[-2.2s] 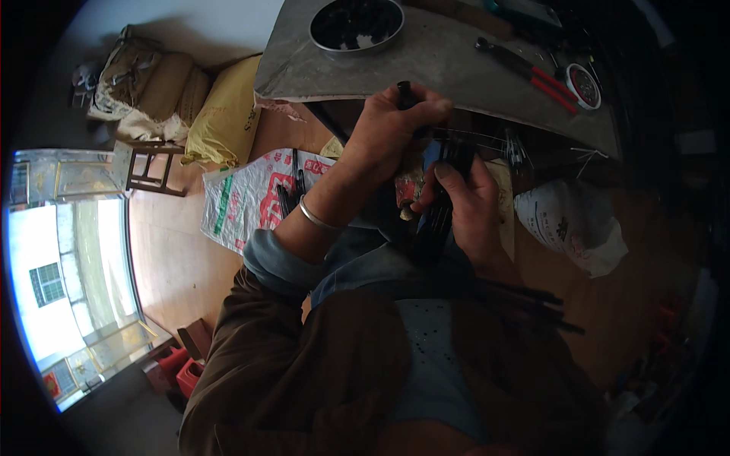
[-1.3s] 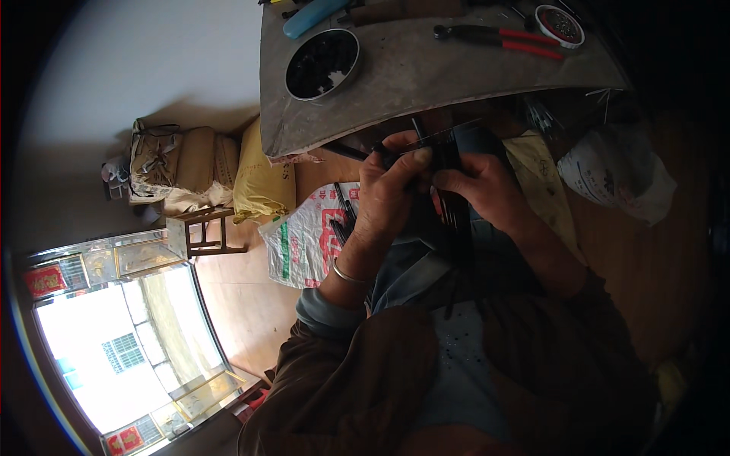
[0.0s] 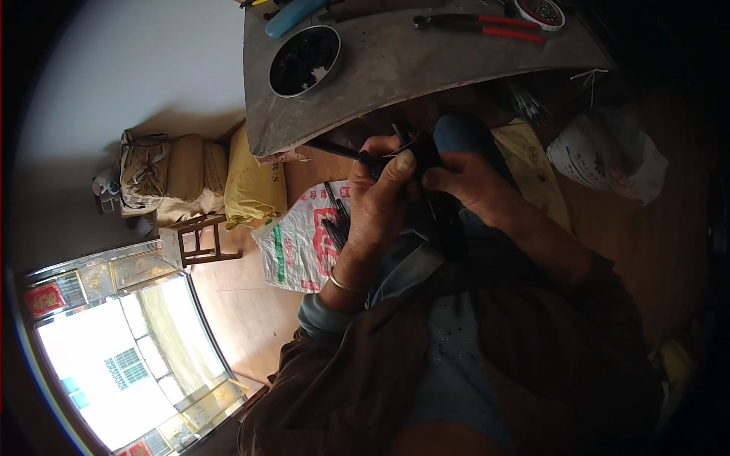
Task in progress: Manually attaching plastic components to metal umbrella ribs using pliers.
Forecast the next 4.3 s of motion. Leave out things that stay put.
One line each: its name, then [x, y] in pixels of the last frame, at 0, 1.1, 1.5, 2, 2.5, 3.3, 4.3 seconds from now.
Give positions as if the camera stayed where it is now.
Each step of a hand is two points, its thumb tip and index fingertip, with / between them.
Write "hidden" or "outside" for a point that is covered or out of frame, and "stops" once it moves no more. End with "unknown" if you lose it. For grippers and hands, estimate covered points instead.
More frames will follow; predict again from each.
black plastic umbrella top piece: [370, 162] [397, 94] [402, 90] [402, 93] [396, 100] [398, 106] [401, 104]
left hand: [407, 158]/[404, 148] [395, 85]/[422, 77] [394, 88]/[413, 77] [397, 96]/[409, 79] [386, 95]/[408, 89] [422, 149]/[413, 122] [427, 149]/[418, 119]
right hand: [421, 181]/[422, 184] [419, 159]/[418, 149] [419, 155]/[417, 153] [416, 155]/[414, 151] [420, 155]/[418, 154] [423, 162]/[427, 155] [430, 159]/[435, 161]

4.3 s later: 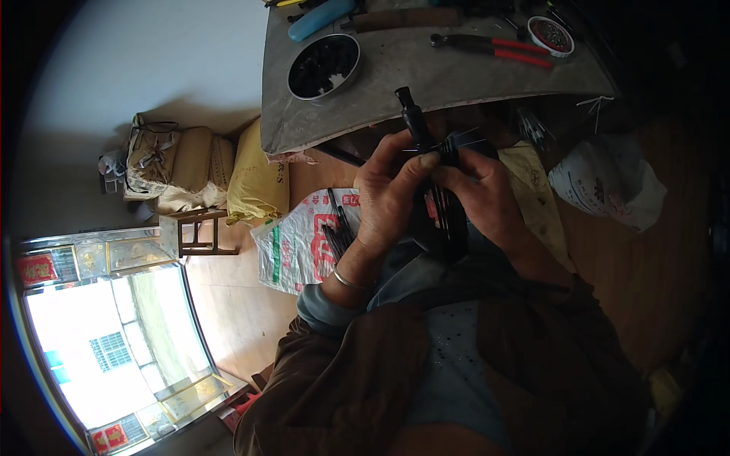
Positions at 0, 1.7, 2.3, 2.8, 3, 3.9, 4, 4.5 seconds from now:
bundle of black umbrella ribs: [445, 203] [447, 210] [458, 195] [432, 168] [429, 169] [420, 175] [420, 176] [425, 179]
black plastic umbrella top piece: [412, 116] [427, 125] [451, 101] [432, 87] [425, 89] [410, 99] [414, 102] [418, 104]
left hand: [432, 160]/[426, 132] [431, 170]/[431, 145] [402, 175]/[422, 123] [437, 123]/[431, 107] [434, 125]/[430, 111] [424, 134]/[420, 120] [428, 135]/[427, 122] [427, 136]/[425, 124]
right hand: [433, 171]/[438, 173] [436, 179]/[436, 180] [448, 150]/[437, 145] [431, 132]/[430, 116] [429, 138]/[434, 117] [422, 150]/[431, 161] [424, 154]/[432, 163] [428, 151]/[439, 164]

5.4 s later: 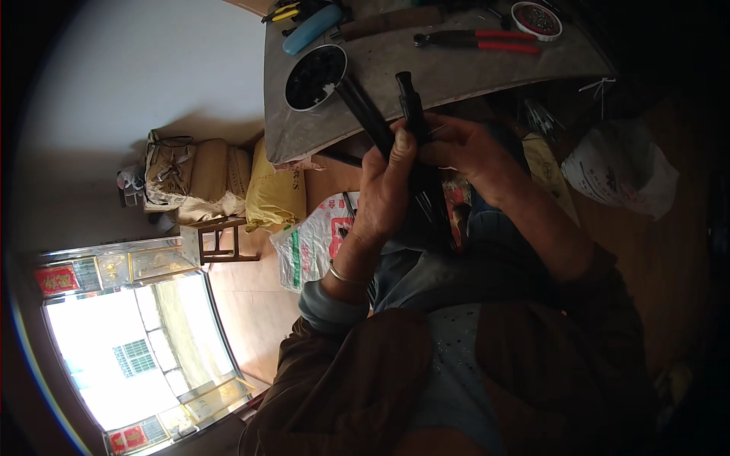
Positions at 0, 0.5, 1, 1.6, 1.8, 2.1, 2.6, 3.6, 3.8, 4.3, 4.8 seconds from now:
bundle of black umbrella ribs: [413, 177] [425, 172] [422, 174] [414, 173] [413, 171] [410, 173] [409, 173] [397, 175] [398, 172] [406, 170] [398, 175]
black plastic umbrella top piece: [411, 103] [422, 100] [415, 104] [394, 99] [394, 98] [389, 100] [392, 105] [372, 106] [375, 105] [389, 101] [386, 108]
red-handled pliers: [476, 40] [476, 40] [476, 40] [476, 40] [476, 40] [476, 40] [476, 40] [482, 149] [478, 144] [489, 178] [483, 181]
left hand: [407, 130]/[431, 123] [414, 121]/[447, 123] [407, 125]/[441, 127] [388, 118]/[416, 121] [389, 119]/[418, 120] [385, 121]/[411, 122] [385, 128]/[413, 119] [373, 123]/[402, 134] [377, 124]/[404, 133] [389, 123]/[414, 131] [378, 126]/[411, 141]
right hand: [419, 153]/[407, 122] [430, 152]/[420, 125] [424, 150]/[418, 126] [425, 140]/[422, 113] [429, 132]/[427, 124] [433, 140]/[432, 143] [444, 110]/[442, 110] [494, 151]/[493, 134] [493, 143]/[486, 128] [497, 210]/[485, 203] [497, 205]/[487, 198]

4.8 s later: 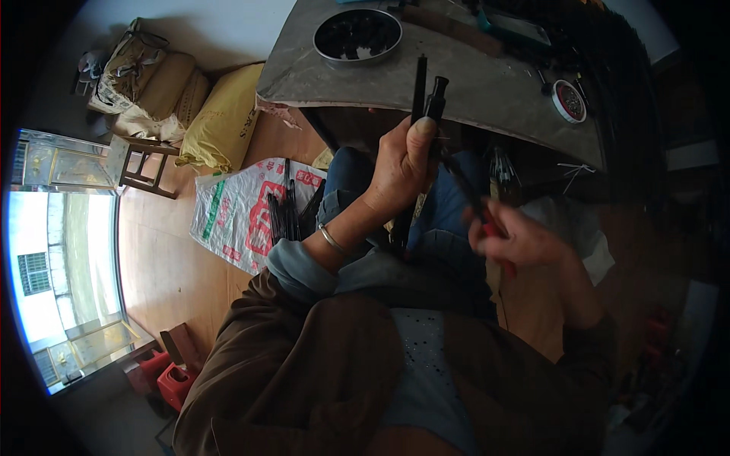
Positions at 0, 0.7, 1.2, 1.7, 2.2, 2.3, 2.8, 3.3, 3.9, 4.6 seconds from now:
bundle of black umbrella ribs: [413, 169] [416, 170] [415, 169] [419, 172] [410, 161] [414, 166] [413, 164] [419, 164] [426, 174] [423, 174]
black plastic umbrella top piece: [436, 103] [447, 107] [447, 107] [450, 110] [434, 99] [437, 102] [432, 101] [436, 102] [453, 118] [444, 118]
red-handled pliers: [478, 207] [479, 219] [474, 217] [504, 202] [513, 192] [510, 183] [496, 190] [481, 197] [489, 225] [488, 212]
left hand: [426, 115]/[436, 143] [432, 120]/[444, 148] [432, 119]/[446, 152] [442, 122]/[453, 147] [431, 113]/[444, 143] [433, 116]/[442, 144] [451, 125]/[449, 135] [440, 120]/[447, 139] [451, 135]/[456, 154] [444, 136]/[450, 151]
right hand: [485, 233]/[475, 223] [487, 241]/[462, 250] [467, 237]/[464, 255] [496, 229]/[501, 236] [527, 205]/[539, 179] [527, 197]/[541, 167] [494, 209]/[510, 183] [488, 231]/[482, 197] [500, 243]/[494, 243] [502, 254]/[491, 231]

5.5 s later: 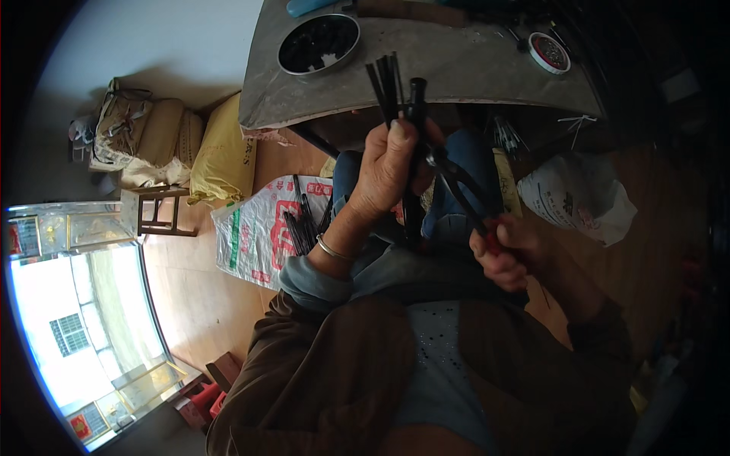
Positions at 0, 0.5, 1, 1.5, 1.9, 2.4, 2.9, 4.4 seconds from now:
bundle of black umbrella ribs: [407, 162] [402, 161] [404, 150] [394, 141] [392, 138] [407, 136] [412, 143] [362, 164]
black plastic umbrella top piece: [417, 105] [416, 101] [416, 91] [386, 75] [385, 76] [406, 69] [413, 78] [349, 96]
red-handled pliers: [478, 211] [475, 196] [469, 191] [542, 38] [529, 32] [531, 34] [541, 25] [410, 75]
left hand: [395, 116]/[436, 142] [395, 103]/[443, 142] [397, 92]/[440, 132] [382, 79]/[410, 103] [379, 80]/[410, 104] [402, 77]/[429, 102] [410, 86]/[437, 111] [339, 107]/[384, 121]
right hand: [504, 220]/[475, 249] [488, 222]/[464, 222] [474, 209]/[473, 242] [552, 55]/[558, 49] [540, 45]/[548, 45] [541, 46]/[549, 46] [546, 35]/[551, 32] [390, 93]/[391, 101]

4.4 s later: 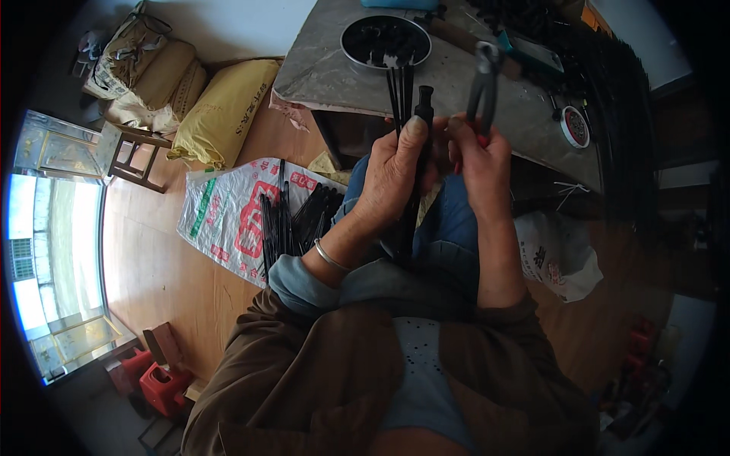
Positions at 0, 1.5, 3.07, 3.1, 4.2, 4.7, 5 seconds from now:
bundle of black umbrella ribs: [413, 177] [418, 171] [423, 171] [423, 172] [429, 130] [434, 186] [519, 208]
black plastic umbrella top piece: [424, 108] [435, 107] [450, 113] [451, 114] [413, 63] [310, 122] hidden
red-handled pliers: [479, 112] [482, 131] [490, 212] [491, 213] [507, 115] [511, 109] [511, 109]
left hand: [418, 116]/[443, 143] [427, 116]/[453, 128] [435, 110]/[461, 159] [435, 110]/[460, 158] [451, 77]/[439, 86] [297, 96]/[322, 115] [496, 214]/[495, 194]
right hand: [457, 120]/[450, 126] [450, 139]/[439, 145] [489, 229]/[487, 223] [489, 231]/[485, 225] [489, 119]/[510, 110] [515, 223]/[493, 205] [522, 193]/[514, 198]

